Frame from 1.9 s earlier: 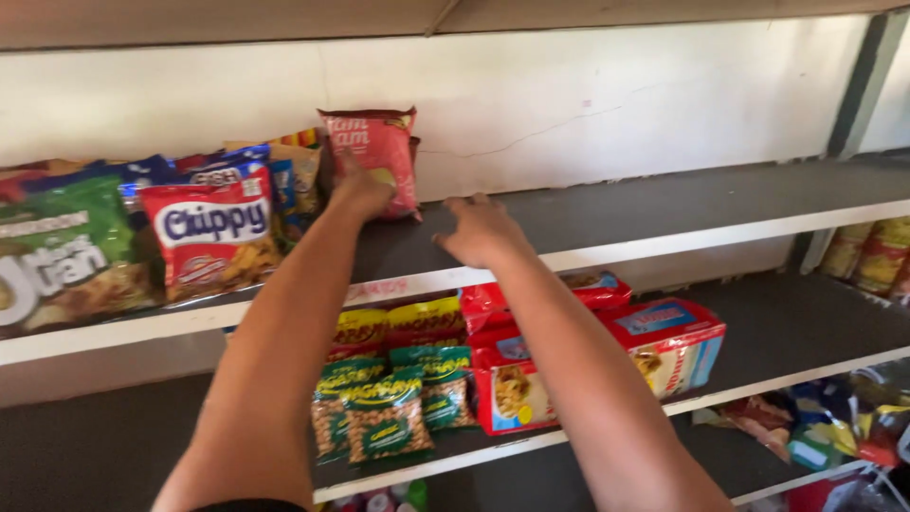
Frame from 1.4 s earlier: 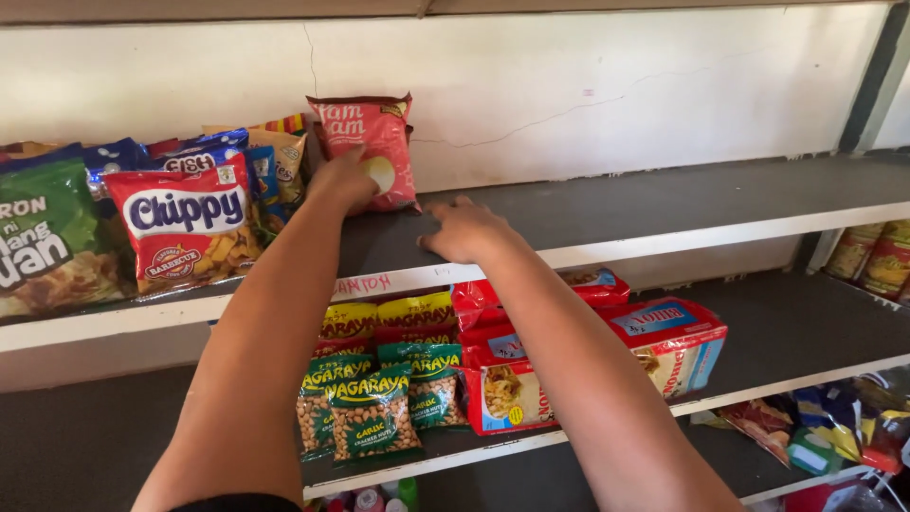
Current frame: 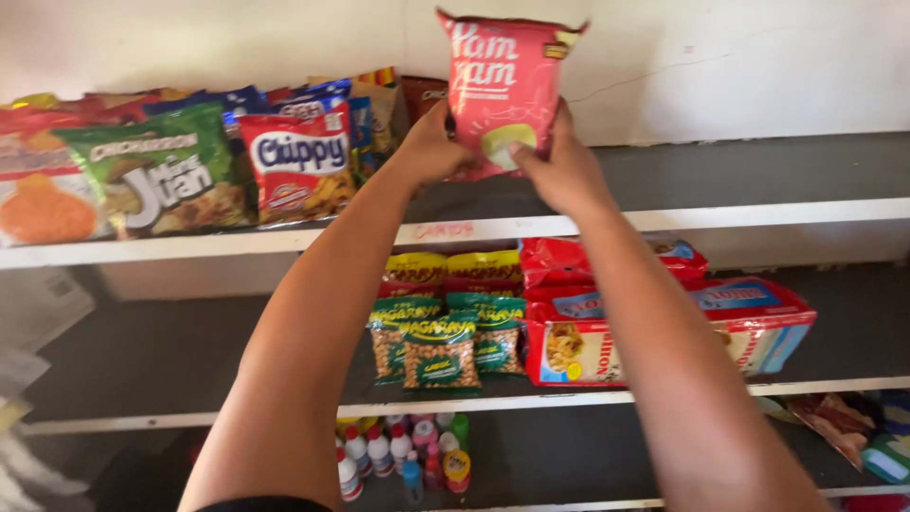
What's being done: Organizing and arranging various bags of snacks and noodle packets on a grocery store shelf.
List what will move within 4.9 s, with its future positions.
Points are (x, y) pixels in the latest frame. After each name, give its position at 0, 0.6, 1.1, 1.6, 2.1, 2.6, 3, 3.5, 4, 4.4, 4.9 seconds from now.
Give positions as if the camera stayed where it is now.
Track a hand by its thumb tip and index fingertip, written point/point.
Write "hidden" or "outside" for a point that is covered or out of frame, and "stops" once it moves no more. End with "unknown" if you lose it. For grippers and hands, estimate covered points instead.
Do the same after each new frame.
pink Pam Pam snack bag: (503, 94) (480, 139) (310, 327) (327, 304) (332, 297) (314, 313) (281, 305) stops
brown Mang Juan chicharron bag: (424, 100) (424, 100) (424, 100) (424, 100) (424, 100) (424, 100) (424, 100) (424, 100) (424, 100) (446, 135) (465, 128)
left hand: (477, 159)/(467, 111) (404, 220)/(377, 141) (290, 373)/(279, 335) (316, 327)/(304, 305) (320, 326)/(288, 295) (307, 362)/(310, 348) (303, 372)/(305, 355) (394, 267)/(396, 238) (449, 188)/(435, 154) (462, 162)/(434, 121) (451, 138)/(463, 84)
right hand: (515, 149)/(565, 91) (466, 212)/(505, 169) (321, 375)/(344, 320) (319, 366)/(308, 332) (321, 366)/(320, 332) (312, 371)/(311, 359) (312, 383)/(317, 370) (412, 274)/(426, 265) (480, 187)/(477, 156) (491, 198)/(485, 147) (491, 193)/(492, 142)

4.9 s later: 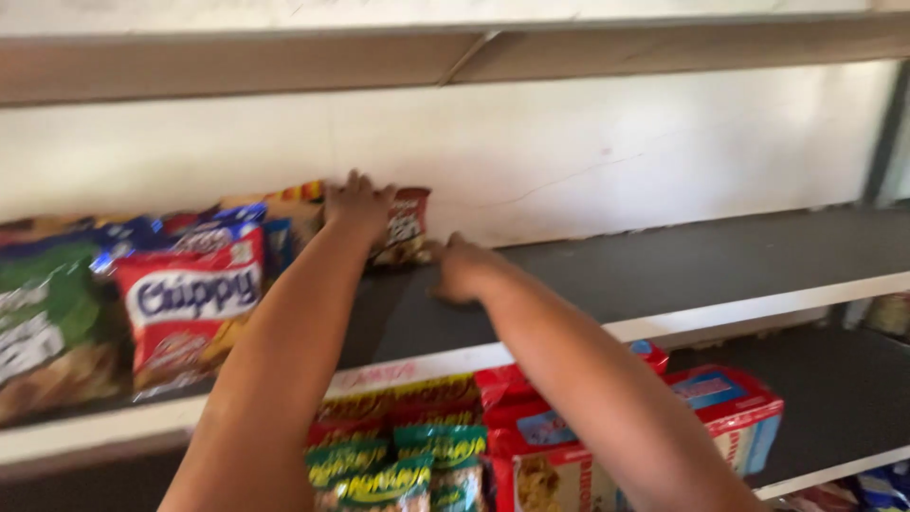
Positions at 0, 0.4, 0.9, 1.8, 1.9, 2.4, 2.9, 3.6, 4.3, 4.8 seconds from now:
brown Mang Juan chicharron bag: (395, 226) (402, 229) (406, 239) (432, 216) (422, 195) (314, 334) outside (208, 504) (194, 505) outside
left hand: (382, 237)/(391, 184) (391, 248)/(398, 187) (395, 246)/(401, 211) (408, 224)/(380, 137) (394, 214)/(341, 125) (246, 375)/(64, 276) outside outside/(175, 478) outside/(133, 497) outside
right hand: (429, 293)/(425, 240) (431, 295)/(427, 244) (431, 283)/(434, 224) (444, 217)/(458, 183) (442, 207)/(465, 176) (399, 328)/(434, 293) outside/(207, 468) outside/(219, 509) outside outside

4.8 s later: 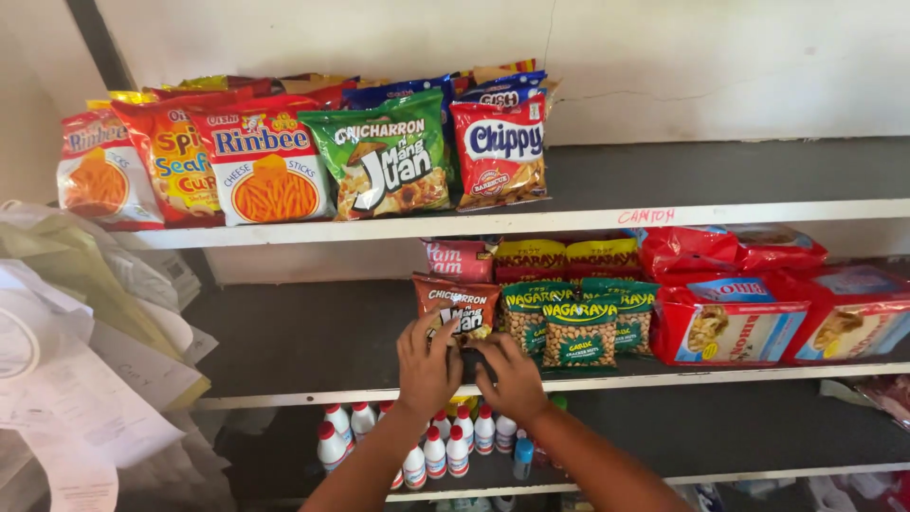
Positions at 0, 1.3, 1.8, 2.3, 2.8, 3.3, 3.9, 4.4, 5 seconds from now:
brown Mang Juan chicharron bag: (456, 310) (453, 288) stops
green Mang Juan chicharron bag: (385, 159) (397, 149) (393, 147) (441, 219) (463, 328) (456, 322) (456, 317) (476, 333) (476, 333)
red Chippy corn chips bag: (500, 152) (500, 152) (500, 152) (500, 152) (500, 152) (500, 152) (500, 152) (500, 152) (517, 170)
left hand: (452, 350)/(454, 318) (379, 162)/(334, 120) (376, 180)/(349, 144) (422, 264)/(418, 254) (443, 349)/(450, 323) (453, 338)/(425, 297) (460, 340)/(418, 302) (489, 257)/(483, 221) (496, 169)/(463, 160)
right hand: (479, 366)/(474, 341) (418, 182)/(421, 103) (420, 193)/(416, 139) (455, 251)/(481, 224) (471, 358)/(478, 323) (470, 354)/(466, 320) (470, 355)/(481, 323) (508, 277)/(524, 232) (535, 163)/(561, 146)

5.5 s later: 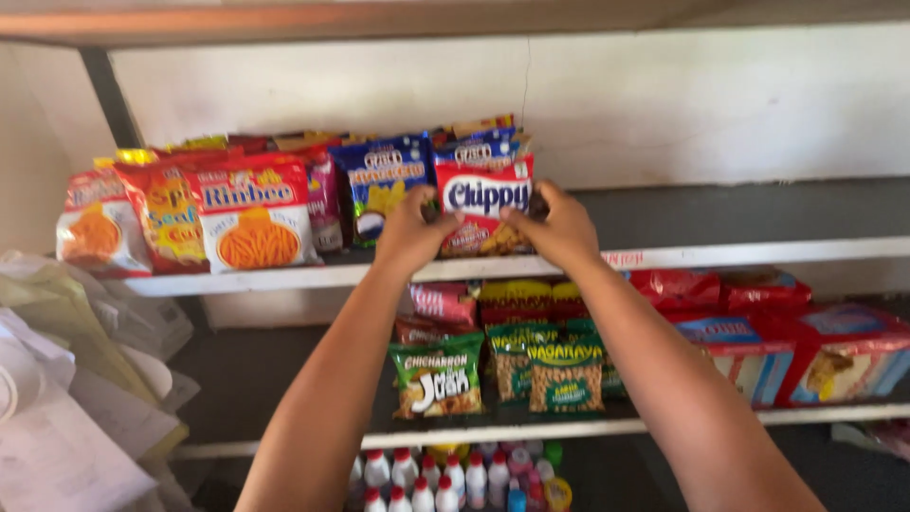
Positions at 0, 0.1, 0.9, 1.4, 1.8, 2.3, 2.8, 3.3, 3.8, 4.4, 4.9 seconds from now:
red Chippy corn chips bag: (485, 208) (486, 199) (522, 319) (511, 370) (508, 369) (506, 367) (504, 367) (495, 395) stops
blue Oishi Fish Crackers bag: (476, 148) (476, 148) (476, 148) (476, 148) (476, 148) (476, 148) (476, 148) (476, 148) (456, 185) (473, 193) (473, 173)
left hand: (463, 218)/(439, 202) (459, 213)/(443, 197) (488, 346)/(468, 327) (486, 379)/(466, 352) (476, 382)/(483, 353) (479, 381)/(480, 362) (488, 390)/(484, 365) (488, 251)/(489, 214) (445, 222)/(409, 179) (466, 238)/(435, 179) (449, 198)/(413, 180)
right hand: (502, 215)/(523, 203) (508, 211)/(523, 192) (543, 334)/(553, 319) (526, 376)/(549, 343) (517, 377)/(515, 352) (518, 375)/(523, 353) (523, 381)/(529, 355) (503, 258)/(506, 223) (483, 210)/(507, 181) (486, 215)/(493, 213) (503, 201)/(508, 192)

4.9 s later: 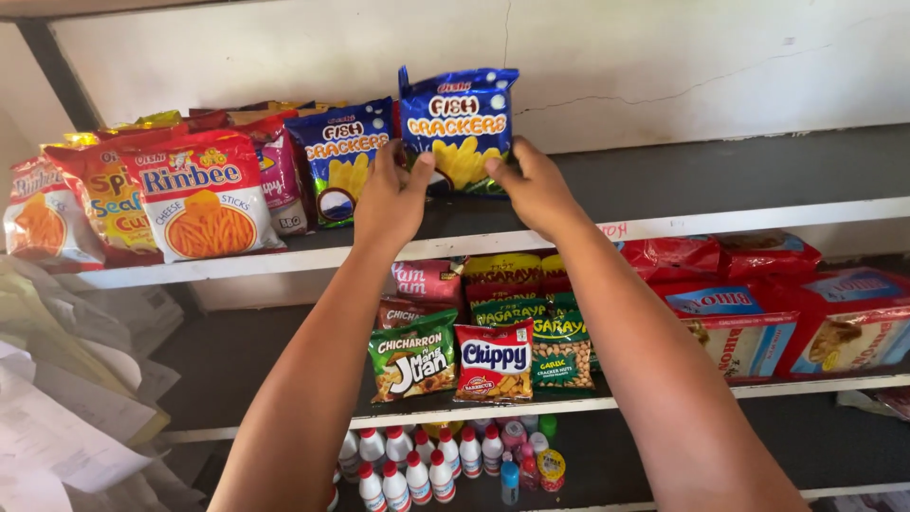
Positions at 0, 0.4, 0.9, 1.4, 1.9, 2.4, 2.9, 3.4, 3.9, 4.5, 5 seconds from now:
blue Oishi Fish Crackers bag: (456, 131) (467, 119) (460, 154) (304, 341) (279, 345) (322, 316) (355, 287) (368, 277) (358, 292) (360, 288) (363, 280)
left hand: (430, 159)/(393, 142) (426, 163)/(403, 142) (394, 203)/(364, 178) (291, 366)/(279, 345) (282, 363)/(280, 365) (311, 335)/(304, 330) (340, 302)/(333, 299) (346, 288)/(341, 284) (356, 289)/(342, 281) (351, 287)/(340, 292) (360, 300)/(362, 294)
right hand: (489, 159)/(495, 150) (494, 151)/(498, 125) (479, 192)/(484, 164) (352, 355)/(363, 326) (301, 412)/(311, 345) (296, 370)/(315, 325) (328, 345)/(345, 310) (335, 348)/(353, 315) (337, 353)/(351, 316) (339, 359)/(346, 324) (326, 364)/(331, 330)

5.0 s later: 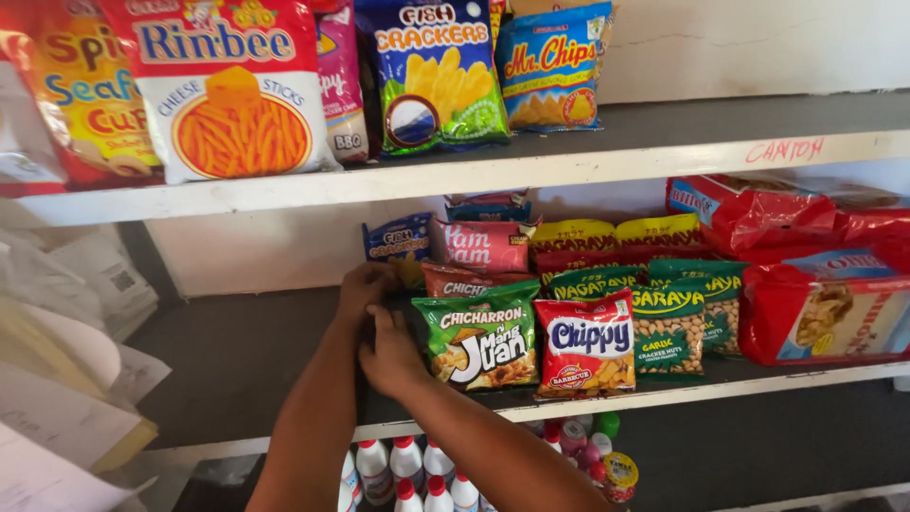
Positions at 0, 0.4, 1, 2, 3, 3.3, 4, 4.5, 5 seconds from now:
blue Oishi Fish Crackers bag: (432, 68) (432, 68) (445, 52) (463, 54) (291, 332) (296, 318) (388, 272) (398, 261) (401, 267)
left hand: (390, 276)/(391, 270) (359, 302)/(364, 299) (446, 115)/(431, 69) (453, 35)/(380, 3) (257, 368)/(193, 328) (277, 340)/(239, 329) (339, 270)/(362, 274) (379, 277)/(371, 256) (354, 293)/(349, 286)
right hand: (367, 345)/(372, 304) (349, 401)/(332, 383) (502, 137)/(496, 103) (563, 85)/(583, 29) (333, 359)/(343, 305) (318, 374)/(342, 283) (353, 309)/(381, 285) (346, 318)/(379, 288) (331, 335)/(352, 290)

